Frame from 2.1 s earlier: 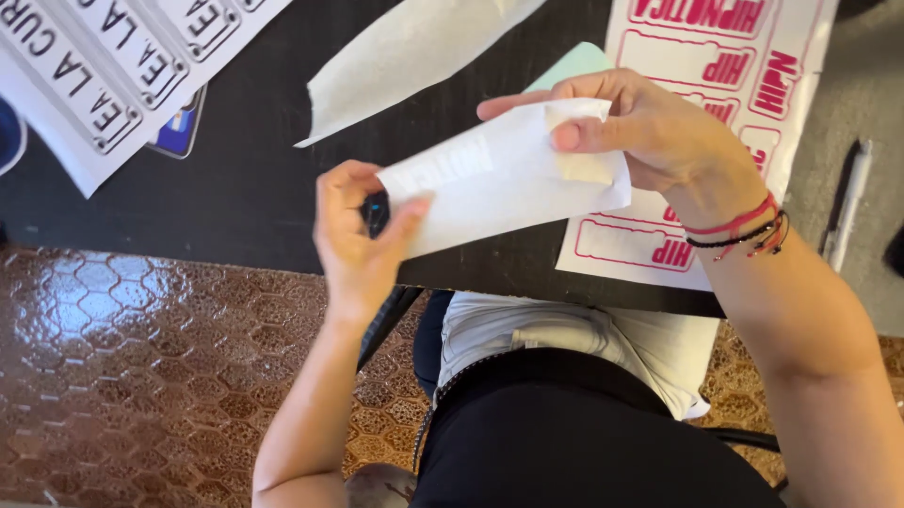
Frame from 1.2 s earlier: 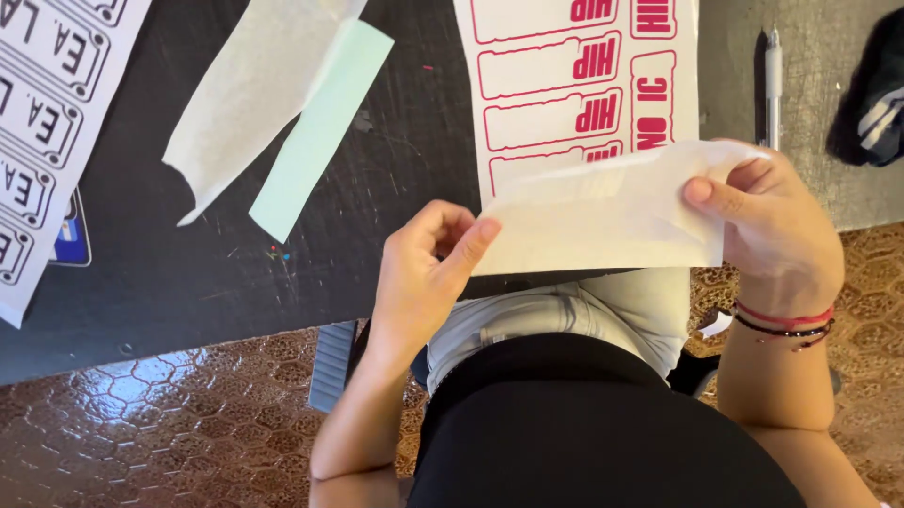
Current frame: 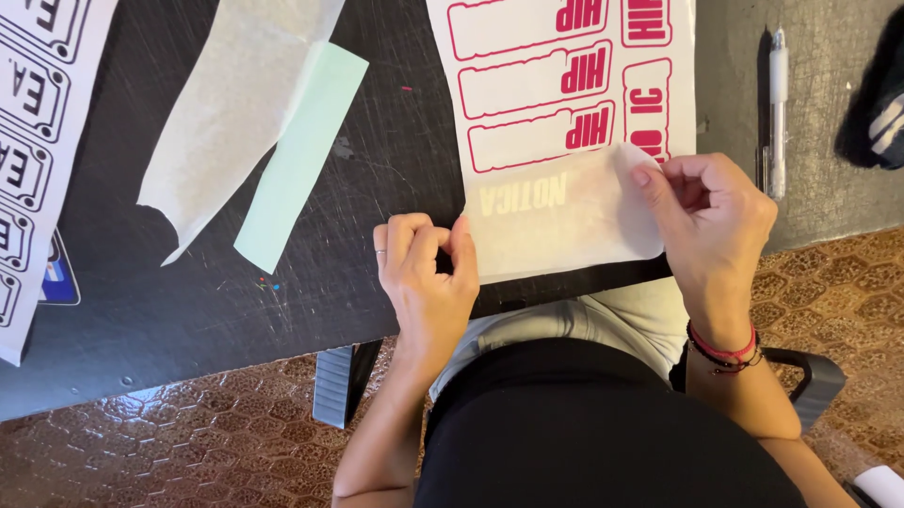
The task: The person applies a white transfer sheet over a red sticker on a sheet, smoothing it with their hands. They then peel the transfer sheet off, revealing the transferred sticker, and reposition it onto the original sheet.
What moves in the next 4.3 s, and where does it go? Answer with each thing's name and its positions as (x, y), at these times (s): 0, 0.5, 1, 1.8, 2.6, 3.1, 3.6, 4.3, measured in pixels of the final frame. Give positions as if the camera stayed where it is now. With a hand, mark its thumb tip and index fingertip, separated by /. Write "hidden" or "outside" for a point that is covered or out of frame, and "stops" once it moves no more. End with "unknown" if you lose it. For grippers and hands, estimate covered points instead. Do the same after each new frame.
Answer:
left hand: (459, 222)/(451, 255) (463, 220)/(451, 249) (465, 213)/(453, 254) (465, 236)/(443, 274) (466, 241)/(441, 275) (473, 236)/(448, 277) stops
right hand: (643, 170)/(660, 176) (649, 167)/(664, 179) (665, 170)/(684, 183) (650, 178)/(663, 183) (648, 179)/(666, 186) (641, 175)/(667, 183) stops

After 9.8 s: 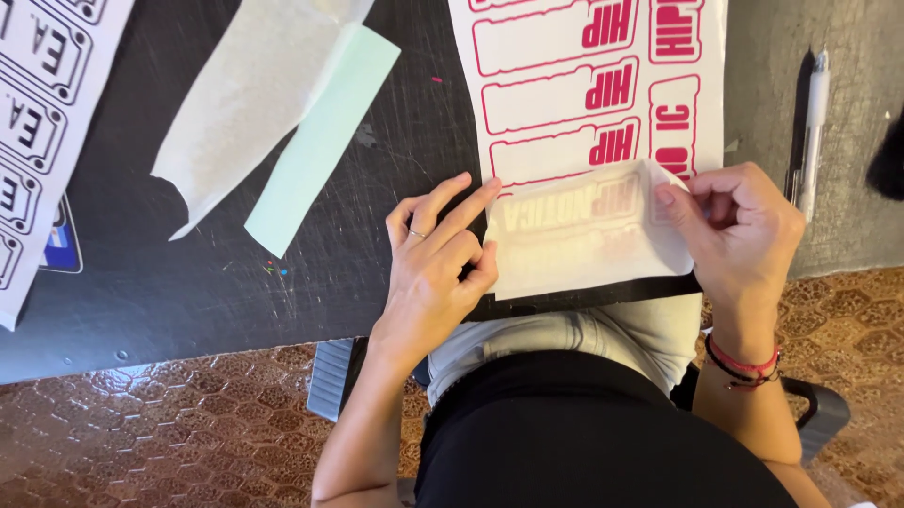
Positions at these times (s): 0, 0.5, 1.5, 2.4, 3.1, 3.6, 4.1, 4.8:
left hand: (488, 239)/(466, 270) (487, 238)/(464, 271) (487, 237)/(465, 272) (484, 235)/(464, 271) (486, 233)/(467, 264) (481, 237)/(500, 198) (493, 230)/(490, 204) (499, 191)/(494, 196)

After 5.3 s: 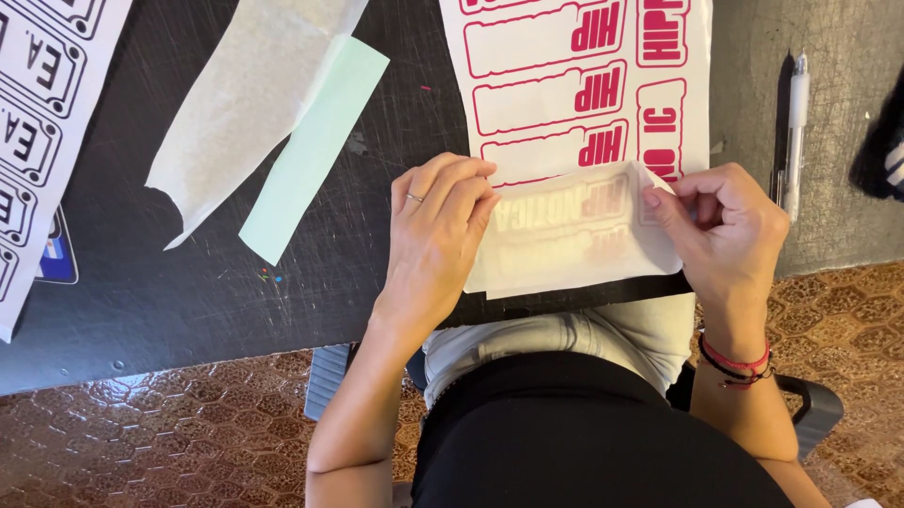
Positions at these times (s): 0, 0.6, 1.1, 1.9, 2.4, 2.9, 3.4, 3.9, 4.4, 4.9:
white translucent transfer sheet: (576, 230) (576, 231) (576, 228) (577, 229) (577, 230) (580, 231) (576, 230) (591, 230) (577, 230) (594, 229)
left hand: (490, 194)/(486, 201) (488, 191)/(484, 199) (482, 193)/(482, 172) (540, 244)/(520, 202) (537, 241)/(520, 202) (538, 245)/(516, 203) (536, 243)/(517, 203) (646, 308)/(592, 174) (563, 308)/(481, 199) (635, 318)/(586, 185)

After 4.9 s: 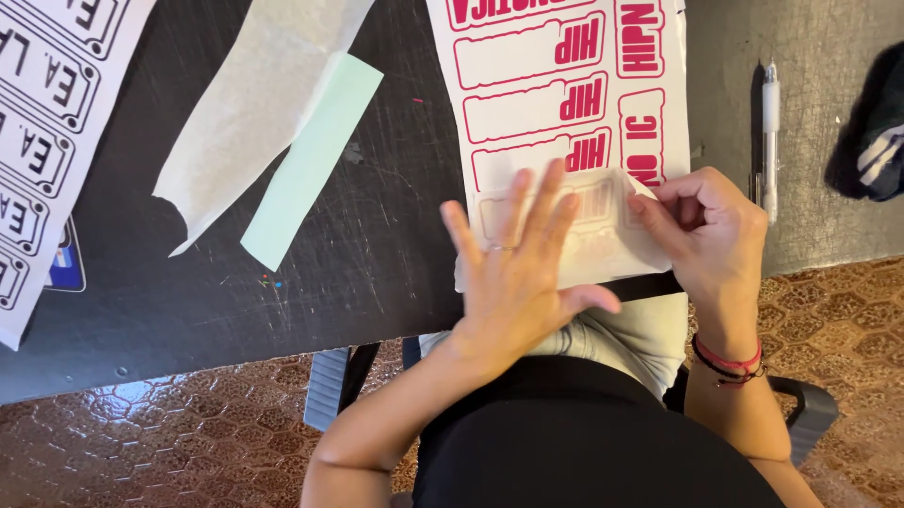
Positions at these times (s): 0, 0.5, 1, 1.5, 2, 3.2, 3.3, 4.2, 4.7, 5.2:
white translucent transfer sheet: (582, 231) (569, 231) (552, 205) (561, 194) (558, 221) (536, 219) (536, 218) (534, 219) stops
left hand: (622, 316)/(571, 189) (576, 295)/(513, 216) (606, 229)/(623, 197) (600, 236)/(618, 213) (554, 234)/(568, 217) (541, 225)/(557, 211) (539, 223)/(556, 211) (536, 228)/(560, 212) (553, 298)/(570, 224) (546, 293)/(550, 228)
right hand: (638, 197)/(656, 209) (645, 202)/(654, 202) (625, 229)/(618, 216) (599, 249)/(602, 237) (603, 244)/(599, 231) (599, 215)/(591, 208) (599, 216)/(589, 210) (596, 216)/(588, 211) (565, 247)/(585, 207) (562, 250)/(586, 208)

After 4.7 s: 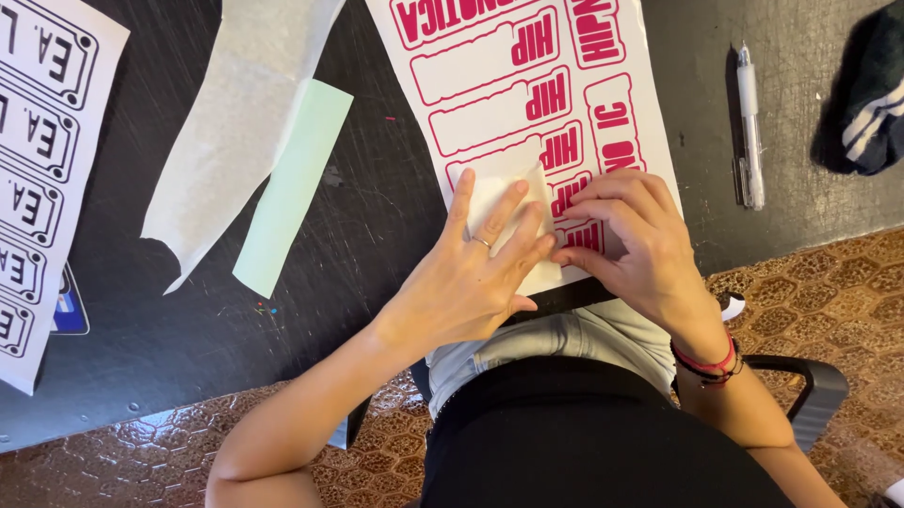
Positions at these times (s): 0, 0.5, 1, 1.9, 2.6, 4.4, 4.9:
white translucent transfer sheet: (508, 219) (511, 224) (503, 225) (502, 235) stops
left hand: (544, 302)/(554, 228) (535, 299)/(534, 234) (542, 310)/(535, 237) (548, 328)/(540, 235) (539, 330)/(537, 236) unknown
right hand: (552, 250)/(567, 209) (548, 254)/(569, 210) (567, 228)/(563, 211) (558, 241)/(544, 207) (550, 232)/(541, 196) (556, 238)/(541, 208) (554, 234)/(540, 206)

